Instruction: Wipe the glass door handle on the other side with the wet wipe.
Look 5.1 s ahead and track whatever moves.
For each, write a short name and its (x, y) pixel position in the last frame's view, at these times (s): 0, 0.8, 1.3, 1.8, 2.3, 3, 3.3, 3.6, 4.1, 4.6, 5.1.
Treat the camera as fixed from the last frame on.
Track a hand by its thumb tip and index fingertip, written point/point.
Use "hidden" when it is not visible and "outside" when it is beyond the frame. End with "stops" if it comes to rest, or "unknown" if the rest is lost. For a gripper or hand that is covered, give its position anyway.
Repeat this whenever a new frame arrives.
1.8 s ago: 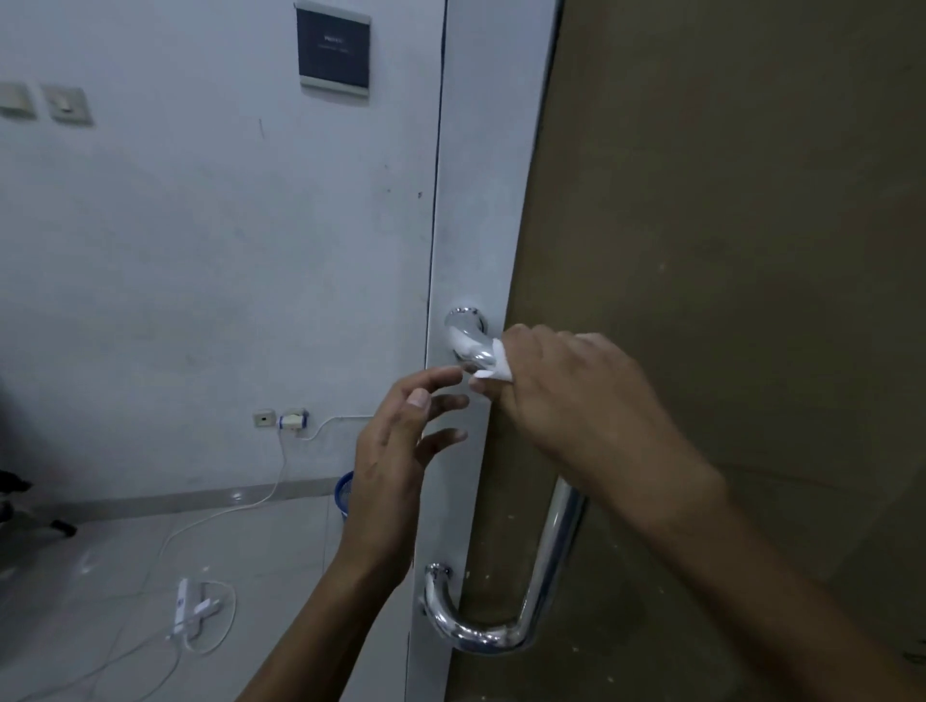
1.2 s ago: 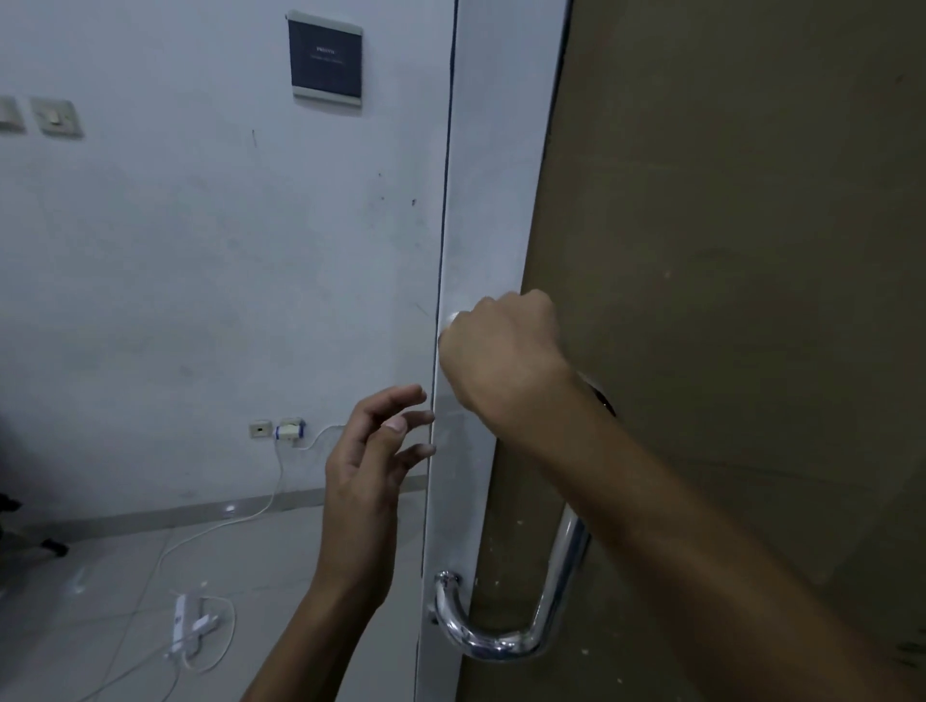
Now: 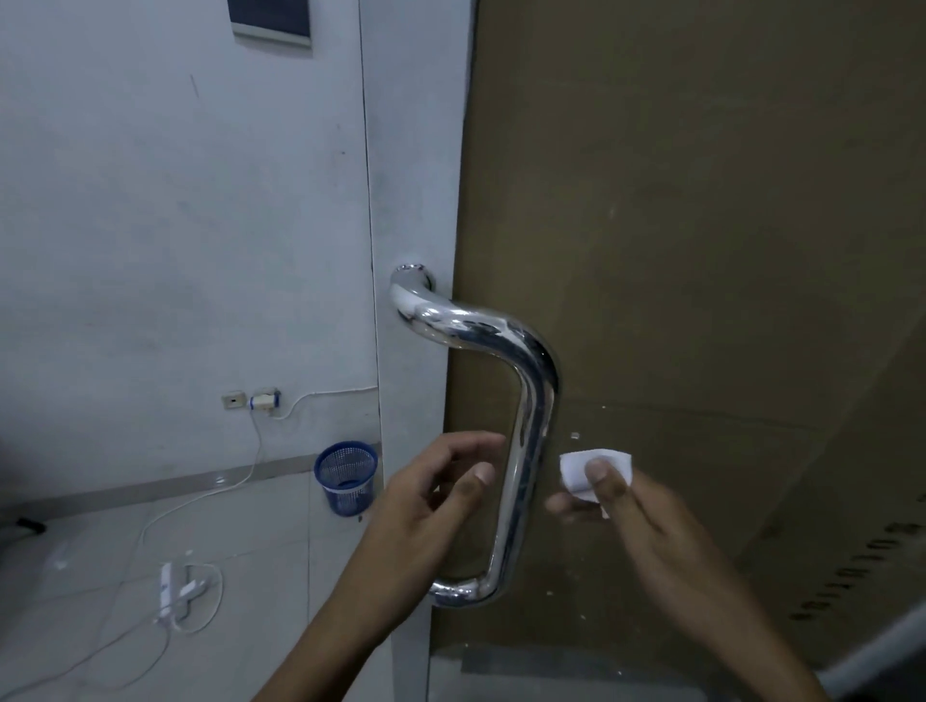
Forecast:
white wet wipe: (593, 472) (504, 470) (437, 368) (442, 331) (459, 325) (559, 464) (520, 461) (489, 399) (529, 396) (509, 510) (519, 494)
left hand: (491, 466)/(509, 438) (494, 461)/(495, 457) (419, 372)/(394, 364) (430, 352)/(420, 290) (446, 335)/(450, 279) (505, 424)/(564, 411) (507, 465)/(506, 419) (504, 409)/(525, 402) (527, 407)/(552, 423) (506, 527)/(504, 511) (533, 506)/(518, 474)
right hand: (594, 461)/(549, 482) (505, 488)/(517, 459) (480, 346)/(475, 343) (435, 282)/(432, 279) (499, 235)/(475, 244) (599, 307)/(576, 319) (594, 347)/(575, 357) (587, 362)/(570, 374) (580, 387)/(556, 367) (580, 458)/(546, 419) (602, 464)/(539, 453)

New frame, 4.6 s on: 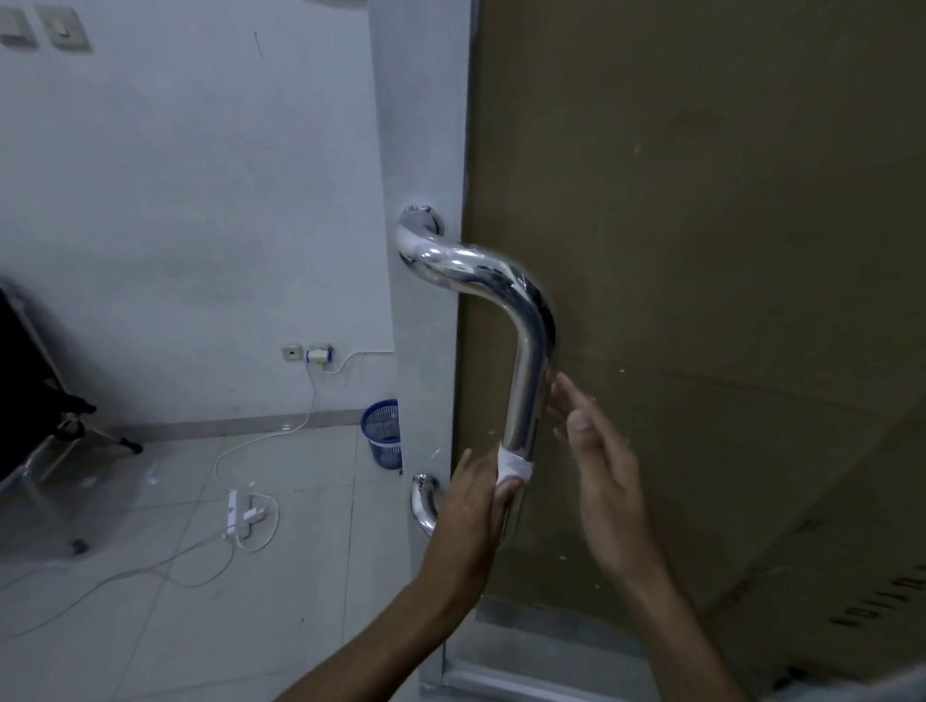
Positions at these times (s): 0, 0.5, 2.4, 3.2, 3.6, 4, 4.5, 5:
white wet wipe: (514, 466) (520, 449) (493, 559) (524, 537) (520, 515) (525, 499) (522, 470) (521, 333)
left hand: (507, 481)/(509, 467) (533, 462)/(521, 430) (490, 580)/(506, 541) (467, 522)/(481, 499) (476, 513)/(497, 497) (474, 504)/(496, 498) stops
right hand: (573, 413)/(549, 375) (600, 423)/(539, 409) (470, 572)/(464, 545) (536, 537)/(519, 527) (525, 517)/(524, 487) (536, 497)/(529, 471) (516, 481)/(542, 450) (517, 342)/(513, 315)

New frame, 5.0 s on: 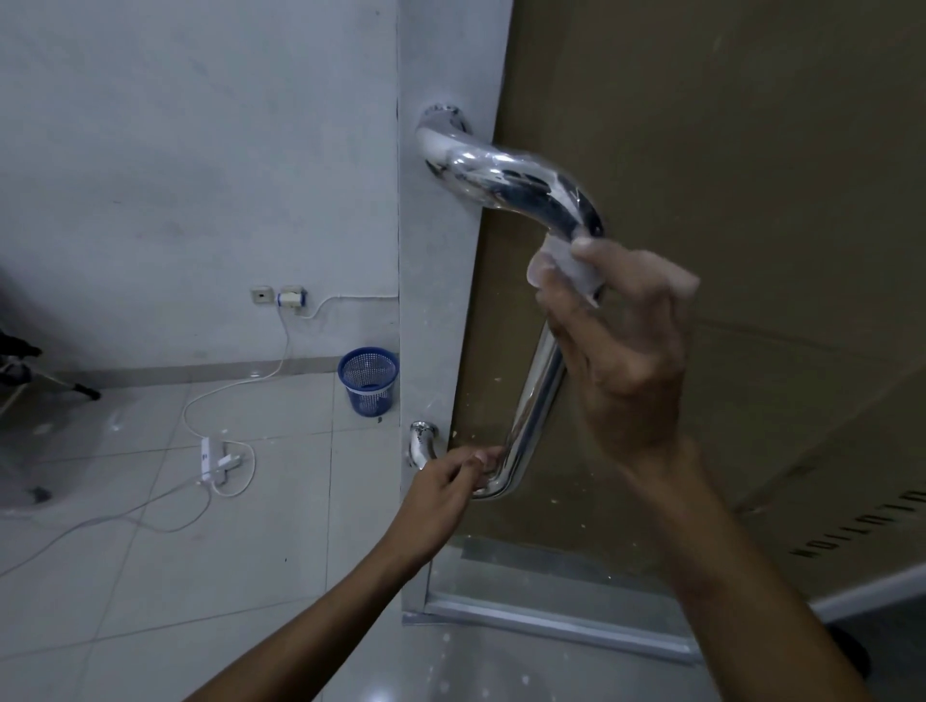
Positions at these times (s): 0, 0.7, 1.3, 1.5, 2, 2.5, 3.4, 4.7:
white wet wipe: (563, 266) (501, 472) (509, 457) (500, 484) (511, 491) (523, 484) (514, 421) (537, 425)
left hand: (478, 449)/(506, 443) (467, 470)/(493, 448) (456, 473)/(485, 456) (456, 470)/(481, 452) (465, 473)/(493, 457) (470, 472)/(498, 464) (454, 442)/(482, 435) (496, 423)/(525, 408)
right hand: (557, 277)/(556, 245) (513, 487)/(491, 461) (509, 476)/(496, 448) (499, 510)/(487, 480) (516, 502)/(504, 493) (519, 481)/(521, 468) (571, 354)/(505, 432) (528, 438)/(551, 413)

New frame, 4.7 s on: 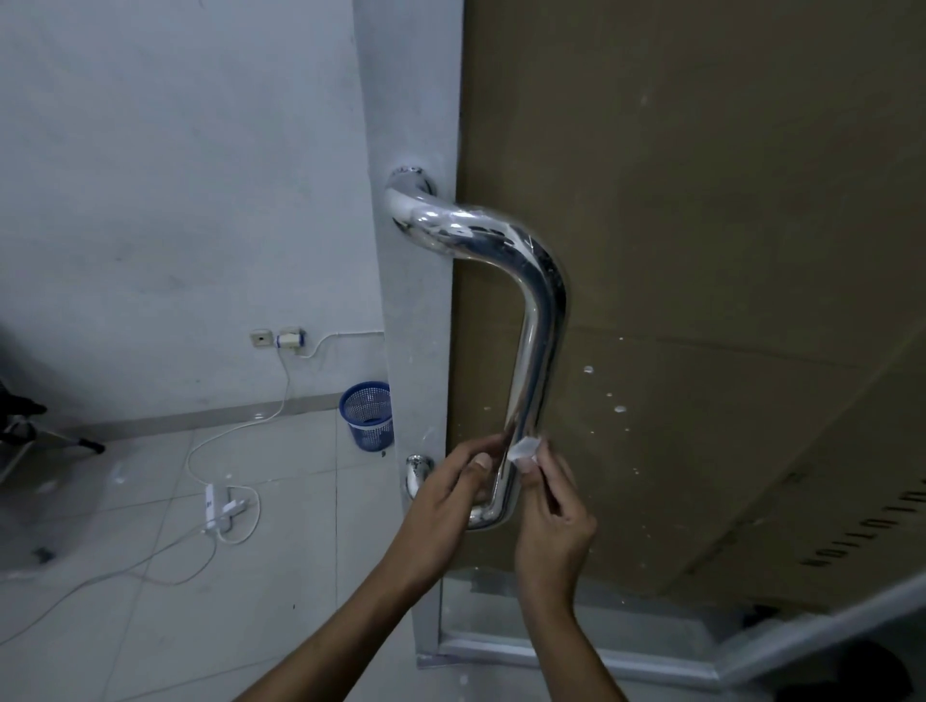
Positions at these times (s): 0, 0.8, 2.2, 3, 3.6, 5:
white wet wipe: (524, 452) (494, 474) (458, 539) (469, 537) (478, 522) (426, 497)
left hand: (483, 453)/(510, 436) (443, 472)/(470, 459) (451, 544)/(457, 528) (446, 521)/(449, 526) (468, 500)/(463, 499) (417, 505)/(432, 482)
right hand: (516, 465)/(536, 439) (505, 487)/(497, 459) (466, 532)/(454, 524) (479, 560)/(483, 555) (475, 546)/(467, 557) (515, 524)/(488, 533)

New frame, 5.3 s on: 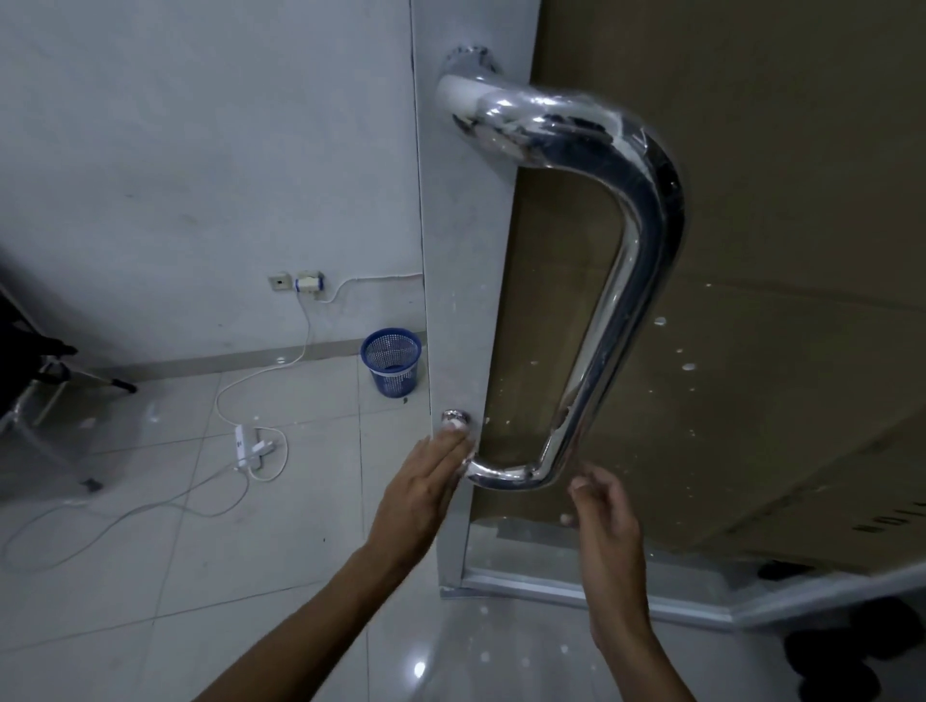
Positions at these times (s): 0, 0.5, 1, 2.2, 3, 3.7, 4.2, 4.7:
white wet wipe: (460, 434) (446, 449) (468, 462) (533, 467) (495, 463) (467, 439) (477, 478) (458, 495)
left hand: (462, 469)/(471, 437) (451, 469)/(449, 435) (471, 462)/(487, 448) (536, 463)/(553, 446) (496, 487)/(497, 461) (472, 469)/(474, 437) (472, 478)/(489, 464) (437, 500)/(466, 503)
right hand: (578, 478)/(571, 464) (570, 478)/(570, 447) (579, 469)/(573, 443) (580, 470)/(566, 451) (573, 472)/(564, 455) (574, 476)/(561, 460) (584, 488)/(567, 473) (577, 492)/(559, 476)

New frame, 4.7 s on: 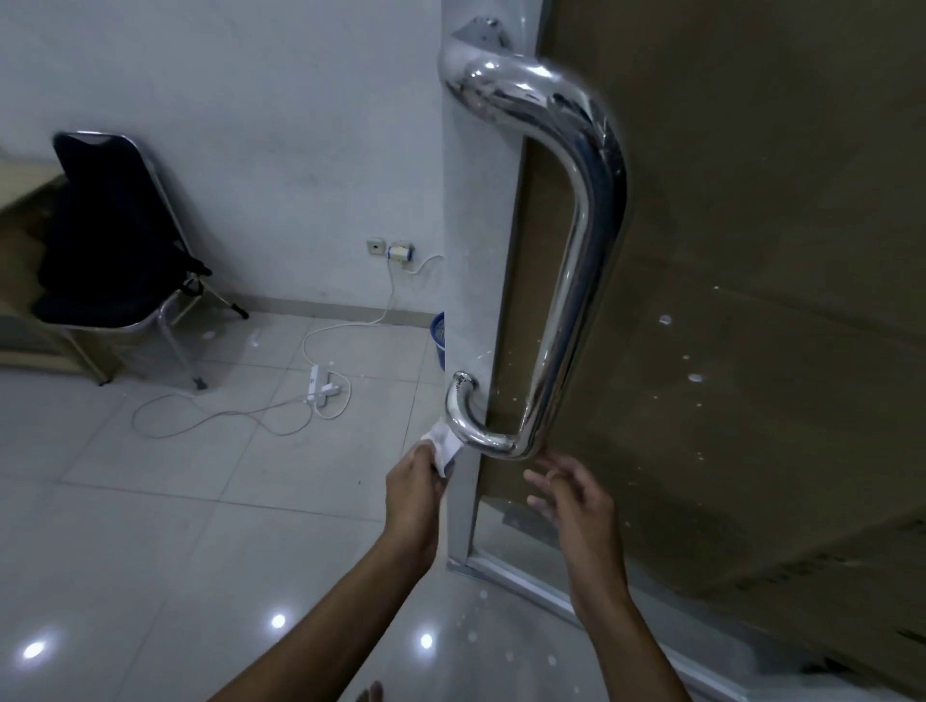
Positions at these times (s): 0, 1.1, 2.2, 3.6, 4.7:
white wet wipe: (443, 444) (496, 431) (446, 422) (551, 466) hidden
left hand: (424, 444)/(448, 453) (492, 429)/(489, 438) (443, 424)/(464, 421) (524, 482)/(552, 458) (471, 440)/(492, 436)
right hand: (552, 473)/(537, 453) (554, 471)/(534, 453) (552, 470)/(533, 452) (541, 471)/(533, 456) (521, 428)/(498, 422)

